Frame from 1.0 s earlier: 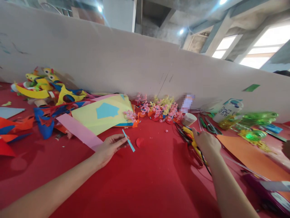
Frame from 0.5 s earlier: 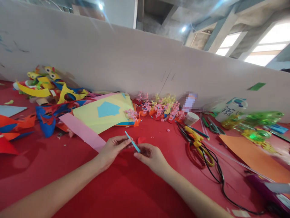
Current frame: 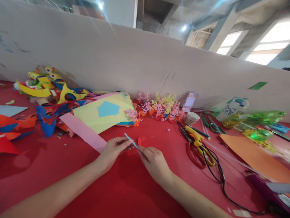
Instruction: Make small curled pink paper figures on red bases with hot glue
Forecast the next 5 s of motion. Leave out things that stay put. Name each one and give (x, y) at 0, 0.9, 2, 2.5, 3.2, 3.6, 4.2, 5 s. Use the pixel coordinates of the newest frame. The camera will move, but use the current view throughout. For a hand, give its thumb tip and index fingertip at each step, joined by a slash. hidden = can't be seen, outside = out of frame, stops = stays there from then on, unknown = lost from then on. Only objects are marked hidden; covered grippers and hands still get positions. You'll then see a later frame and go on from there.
light blue paper strip: (132, 142) (132, 142) (134, 143) (135, 147) (136, 147) (136, 147) (136, 146) (136, 150)
left hand: (132, 142)/(133, 142) (133, 142)/(133, 142) (130, 141)/(132, 138) (132, 141)/(133, 139) (135, 146)/(137, 148) (135, 146)/(137, 147) (133, 143)/(135, 141) (134, 144)/(133, 148)
right hand: (140, 152)/(136, 148) (143, 152)/(136, 146) (139, 150)/(136, 156) (139, 149)/(134, 157) (138, 154)/(136, 162) stops

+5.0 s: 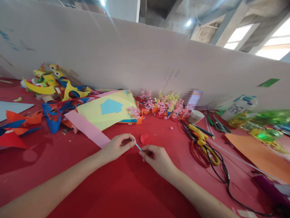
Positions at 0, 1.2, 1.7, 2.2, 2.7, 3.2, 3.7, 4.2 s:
left hand: (136, 141)/(135, 145) (138, 144)/(140, 145) (140, 146)/(141, 151) (140, 146)/(139, 150) (138, 142)/(138, 146) (137, 141)/(138, 141) stops
right hand: (141, 153)/(139, 157) (143, 146)/(137, 154) (139, 152)/(137, 159) (140, 153)/(138, 161) (140, 152)/(136, 157) (140, 153)/(135, 159) (139, 153)/(137, 160) (138, 155)/(137, 162)

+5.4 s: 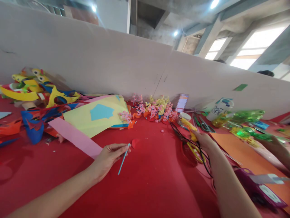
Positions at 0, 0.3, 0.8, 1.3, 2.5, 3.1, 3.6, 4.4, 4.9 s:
light blue paper strip: (124, 159) (124, 158) (119, 155) (120, 156) (121, 157) stops
yellow hot glue gun: (183, 121) (183, 119) (146, 139) (144, 144) (144, 144) (145, 145) (144, 145) (146, 144) (179, 121)
left hand: (129, 148)/(130, 146) (128, 146)/(128, 144) (124, 143)/(124, 142) (125, 144)/(126, 143) (126, 145)/(126, 144) stops

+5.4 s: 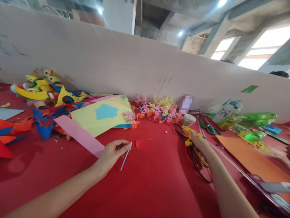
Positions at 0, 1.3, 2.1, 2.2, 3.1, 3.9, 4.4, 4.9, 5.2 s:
light blue paper strip: (126, 157) (134, 162) (134, 164) (134, 165) (133, 166) (132, 162) (133, 165) (134, 167) (134, 167)
small curled pink paper piece: (166, 132) (138, 149) stops
left hand: (132, 144)/(131, 147) (136, 153)/(136, 151) (137, 153)/(138, 152) (137, 153)/(138, 152) (138, 152)/(137, 151) (137, 154)/(137, 154) (137, 157)/(139, 155) (139, 156)/(140, 155) (140, 158)/(140, 157)
right hand: (190, 131)/(189, 142) (140, 152)/(142, 150) (139, 152)/(141, 151) (139, 152)/(141, 151) (140, 149)/(139, 147) (138, 154)/(139, 153) (138, 152)/(140, 153) (143, 145)/(139, 151) (139, 150)/(139, 153)

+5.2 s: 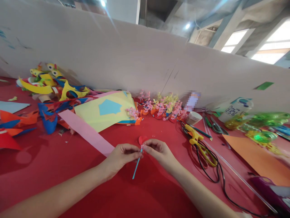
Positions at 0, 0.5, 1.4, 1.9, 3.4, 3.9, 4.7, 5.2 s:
light blue paper strip: (137, 163) (138, 158) (138, 148) (137, 150) (143, 136) stops
yellow hot glue gun: (194, 134) (194, 134) (194, 134) (194, 134) hidden (181, 123) (159, 139) (159, 139)
small curled pink paper piece: (142, 147) (144, 147) (146, 147) (145, 147) (146, 127) (142, 126) (144, 125) (144, 125)
left hand: (143, 154)/(144, 153) (142, 155)/(143, 153) (135, 150)/(141, 147) (137, 150)/(141, 149) (144, 134)/(145, 131) stops
right hand: (143, 147)/(142, 149) (145, 148)/(144, 147) (149, 147)/(146, 146) (146, 148)/(148, 151) unknown

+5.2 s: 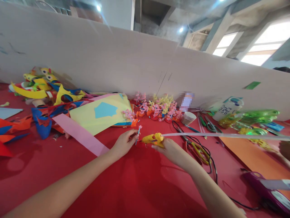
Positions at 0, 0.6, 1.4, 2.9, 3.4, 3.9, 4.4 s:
light blue paper strip: (138, 136) (138, 136) (139, 133) (142, 134) stops
yellow hot glue gun: (154, 140) (155, 140) (155, 139) hidden (197, 131) (192, 133) (194, 135)

